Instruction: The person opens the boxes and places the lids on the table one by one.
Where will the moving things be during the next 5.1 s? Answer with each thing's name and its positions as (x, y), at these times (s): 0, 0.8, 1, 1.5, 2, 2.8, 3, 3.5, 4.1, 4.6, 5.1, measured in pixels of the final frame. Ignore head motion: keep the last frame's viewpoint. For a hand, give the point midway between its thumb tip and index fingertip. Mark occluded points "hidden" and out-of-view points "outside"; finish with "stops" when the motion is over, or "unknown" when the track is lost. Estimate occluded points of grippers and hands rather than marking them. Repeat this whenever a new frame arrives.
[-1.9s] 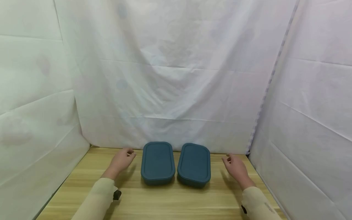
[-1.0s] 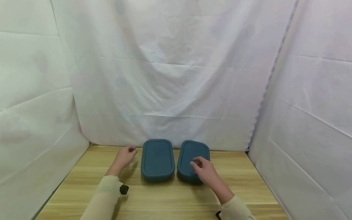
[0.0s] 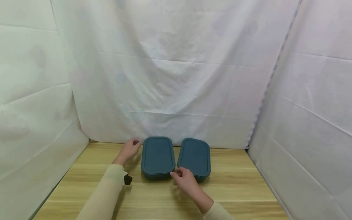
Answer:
dark teal box lid: (158, 155) (158, 155) (158, 156) (158, 155) (158, 156) (158, 157) (157, 158) (157, 161) (158, 166) (158, 170) (159, 171)
dark teal rectangular box: (158, 162) (158, 162) (158, 162) (158, 162) (158, 162) (158, 163) (157, 164) (157, 167) (158, 171) (158, 174) (158, 176)
left hand: (140, 143) (144, 140) (145, 141) (146, 143) (145, 144) (145, 145) (145, 144) (145, 146) (146, 149) (146, 153) (146, 154)
right hand: (172, 174) (172, 172) (172, 171) (171, 172) (171, 172) (170, 175) (170, 177) (171, 180) (174, 187) (174, 191) (175, 194)

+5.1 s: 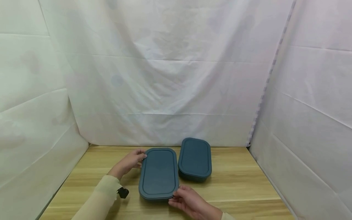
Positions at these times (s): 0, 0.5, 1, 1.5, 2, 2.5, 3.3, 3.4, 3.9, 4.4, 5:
left hand: (146, 156) (147, 158) (147, 161) (147, 161) (147, 161) (147, 161) (147, 161) (147, 161) (147, 161) (151, 157) (155, 156)
right hand: (176, 196) (177, 200) (176, 203) (176, 203) (175, 201) (170, 187) (165, 188) stops

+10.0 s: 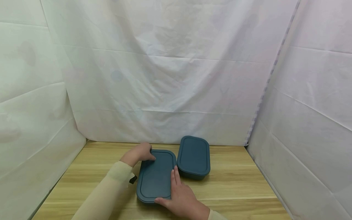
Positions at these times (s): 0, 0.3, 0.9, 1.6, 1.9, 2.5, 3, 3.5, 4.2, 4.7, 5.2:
left hand: (153, 157) (153, 157) (153, 157) (153, 156) (154, 155) (150, 152) (149, 153) (148, 152) (147, 152) stops

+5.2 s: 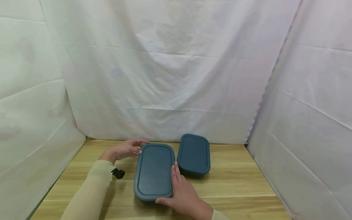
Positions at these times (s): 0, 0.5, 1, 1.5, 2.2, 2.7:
dark teal box lid: (155, 170) (149, 169) (144, 165) (142, 163) (135, 151) (132, 146)
left hand: (145, 149) (138, 147) (131, 145) (126, 142) (115, 134) (110, 133)

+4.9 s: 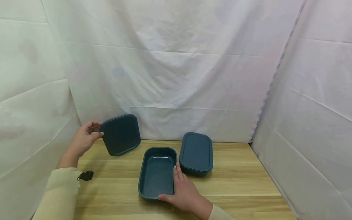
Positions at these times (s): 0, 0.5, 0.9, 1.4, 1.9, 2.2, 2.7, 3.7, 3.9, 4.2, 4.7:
dark teal box lid: (121, 134) (120, 136) (120, 137) (122, 140) (122, 144) (122, 147) (125, 152) (123, 157) stops
left hand: (101, 130) (102, 131) (101, 134) (103, 141) (103, 150) (104, 156) (109, 167) (105, 179) stops

